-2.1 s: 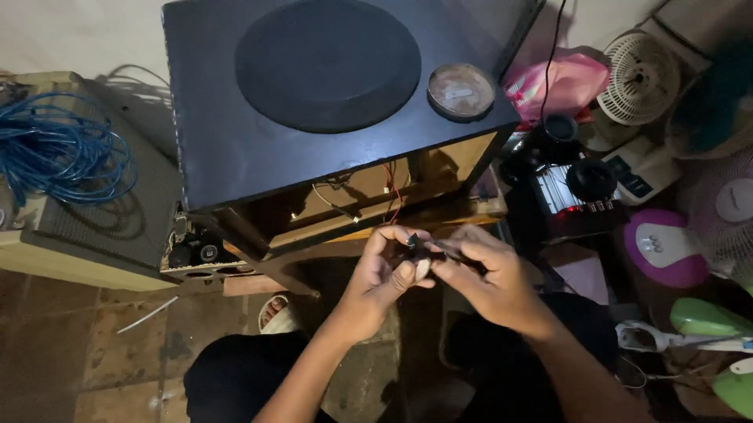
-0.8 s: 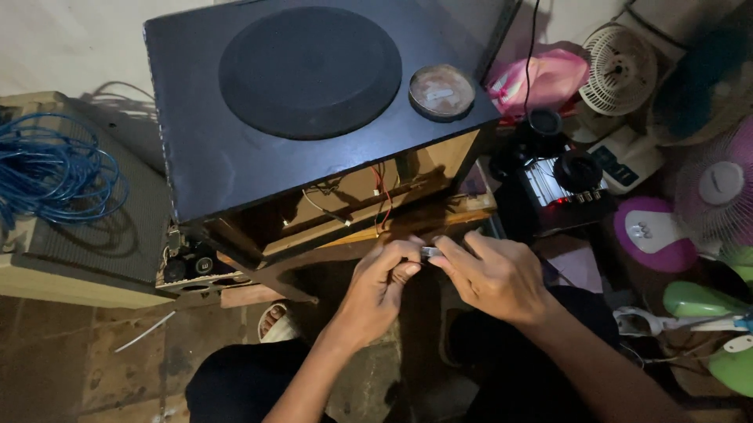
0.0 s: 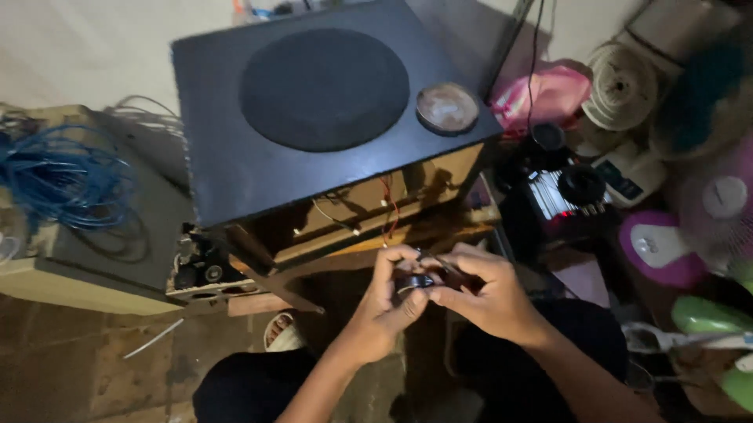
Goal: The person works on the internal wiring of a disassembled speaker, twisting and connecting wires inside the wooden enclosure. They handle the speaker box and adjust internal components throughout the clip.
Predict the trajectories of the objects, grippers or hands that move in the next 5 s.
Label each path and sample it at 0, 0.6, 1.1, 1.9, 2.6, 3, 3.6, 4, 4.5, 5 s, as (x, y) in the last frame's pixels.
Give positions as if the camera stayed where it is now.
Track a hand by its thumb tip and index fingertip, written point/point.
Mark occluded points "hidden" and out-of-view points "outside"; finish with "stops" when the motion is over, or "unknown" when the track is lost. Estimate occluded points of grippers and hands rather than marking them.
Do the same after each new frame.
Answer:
roll of black electrical tape: (415, 283) (282, 164) (262, 165) stops
silver utility knife: (456, 270) (315, 165) (322, 129) (351, 155) (356, 149) stops
small piece of black tape: (419, 253) (417, 253) (414, 261) (425, 256) (435, 251) (445, 254) (441, 253) (454, 250) (448, 242) (442, 241)
left hand: (424, 289)/(422, 261) (412, 264)/(425, 256) (409, 273)/(416, 260) (412, 278)/(408, 257) (422, 296)/(429, 262) (426, 292)/(441, 263) (444, 287)/(439, 256) (436, 281)/(433, 248) (418, 216)/(414, 207) (436, 196)/(437, 187)
right hand: (428, 291)/(432, 278) (284, 198)/(297, 182) (307, 145)/(281, 117) (342, 156)/(336, 142) (457, 239)/(446, 226) (445, 266)/(436, 249) (448, 261)/(439, 245) (461, 264)/(451, 240) (454, 245)/(445, 242) (448, 242)/(440, 241)

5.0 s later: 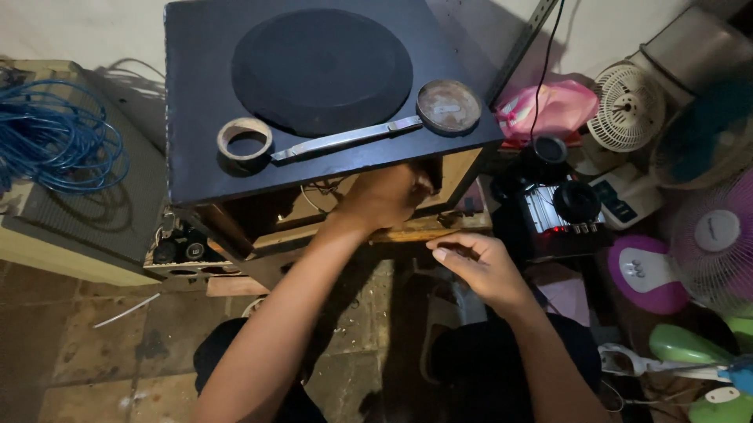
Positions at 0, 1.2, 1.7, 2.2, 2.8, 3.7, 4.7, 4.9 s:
small piece of black tape: (428, 246) (418, 197) (385, 212) (373, 219) (432, 211) (431, 200) (433, 207) (444, 205)
red wire with white connector: hidden (369, 216) (370, 205) (367, 205) (404, 198) (427, 203) (418, 205) (417, 204)
left hand: (428, 199)/(430, 189) (363, 209)/(366, 196) (385, 205)/(379, 198) (373, 187)/(364, 192) (412, 191)/(403, 185) (428, 198)/(437, 178) (418, 205)/(430, 182) (417, 203)/(426, 180)
right hand: (434, 247)/(426, 245) (416, 207)/(420, 195) (391, 215)/(390, 208) (380, 226)/(378, 214) (433, 218)/(441, 207) (437, 203)/(435, 195) (439, 205)/(445, 196) (454, 199)/(454, 193)

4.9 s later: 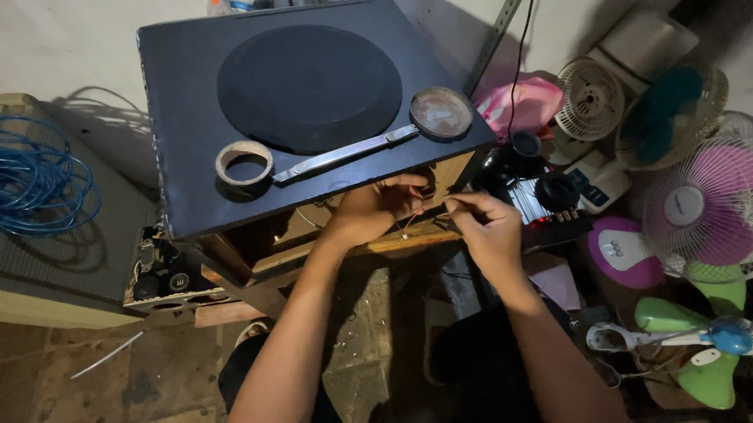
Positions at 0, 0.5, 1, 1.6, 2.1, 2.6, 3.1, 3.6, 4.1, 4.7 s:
small piece of black tape: (441, 208) (419, 208) (409, 212) (410, 206) (410, 207) (408, 206) (411, 207) (414, 206) (408, 207) (407, 207)
left hand: (416, 209)/(421, 185) (428, 204)/(426, 183) (442, 192)/(418, 185) (428, 188)/(413, 180) (435, 201)/(416, 190) (433, 196)/(412, 189) (432, 201)/(419, 191) (422, 201)/(413, 193) (410, 204)/(398, 194) (407, 207)/(403, 201)
right hand: (451, 201)/(450, 195) (423, 210)/(420, 201) (409, 216)/(407, 207) (409, 210)/(409, 207) (413, 206)/(408, 204) (414, 204)/(407, 199) (413, 206)/(409, 199) (416, 205)/(414, 199) (415, 208)/(406, 201) (414, 204)/(407, 201)

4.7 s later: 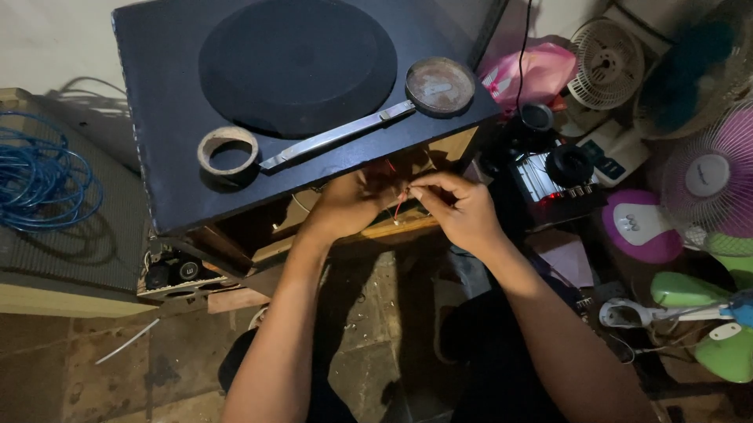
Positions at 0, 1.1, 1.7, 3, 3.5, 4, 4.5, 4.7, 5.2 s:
red wire with white connector: (401, 196) (404, 193) (404, 192) (400, 192) (403, 183) (400, 183) stops
left hand: (407, 190)/(403, 183) (400, 194)/(401, 185) (406, 199)/(395, 185) (394, 191)/(390, 184) (410, 222)/(399, 193) (405, 204)/(402, 179) (398, 194)/(397, 176) (390, 197)/(392, 185) (394, 189)/(402, 190)

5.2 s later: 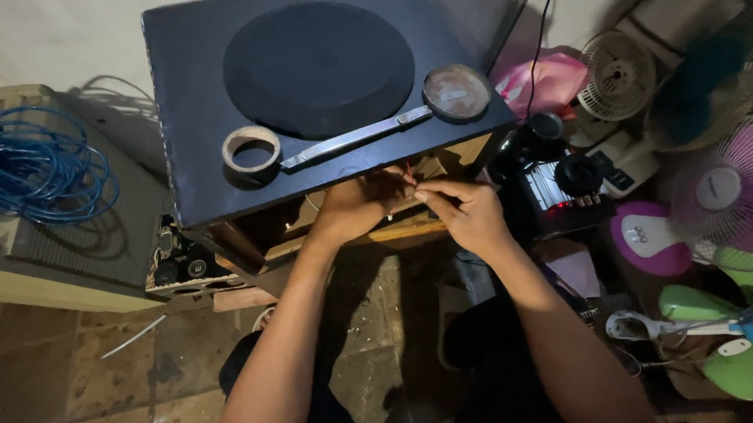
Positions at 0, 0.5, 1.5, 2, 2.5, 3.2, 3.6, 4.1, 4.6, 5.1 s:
red wire with white connector: (411, 183) (412, 184) (409, 185) (406, 188) (401, 193) (394, 200) stops
left hand: (407, 192)/(414, 194) (405, 204)/(403, 187) (411, 199)/(401, 179) (402, 204)/(398, 183) (413, 200)/(399, 179) (401, 203)/(397, 202) (404, 199)/(390, 194) (403, 196)/(394, 202) (403, 203)/(397, 186) (401, 208)/(391, 197)

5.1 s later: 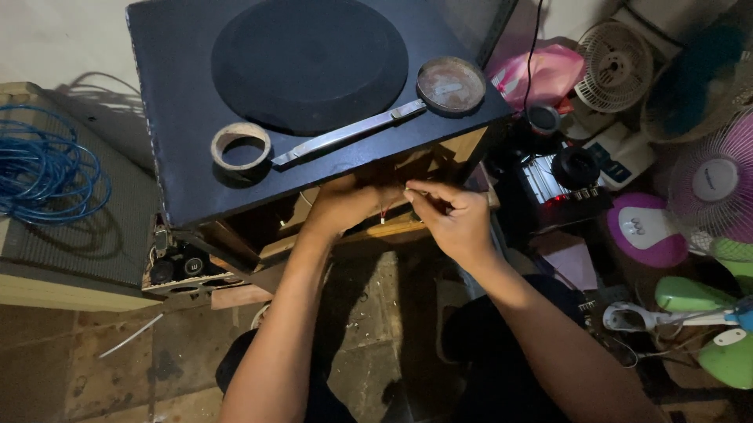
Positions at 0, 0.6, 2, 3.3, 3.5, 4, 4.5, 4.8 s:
red wire with white connector: (391, 196) (394, 199) (395, 200) (392, 190) (392, 189) (393, 186) (407, 183) (407, 181)
left hand: (397, 204)/(386, 193) (412, 192)/(390, 180) (417, 193)/(401, 178) (402, 195)/(394, 174) (407, 194)/(395, 179) (400, 194)/(393, 183) (365, 199)/(369, 190) (394, 207)/(389, 192)
right hand: (407, 195)/(407, 182) (414, 189)/(410, 182) (416, 187)/(420, 197) (412, 184)/(413, 183) (414, 187)/(423, 197) (404, 183)/(410, 191) (416, 179)/(417, 178) (416, 182)/(414, 180)

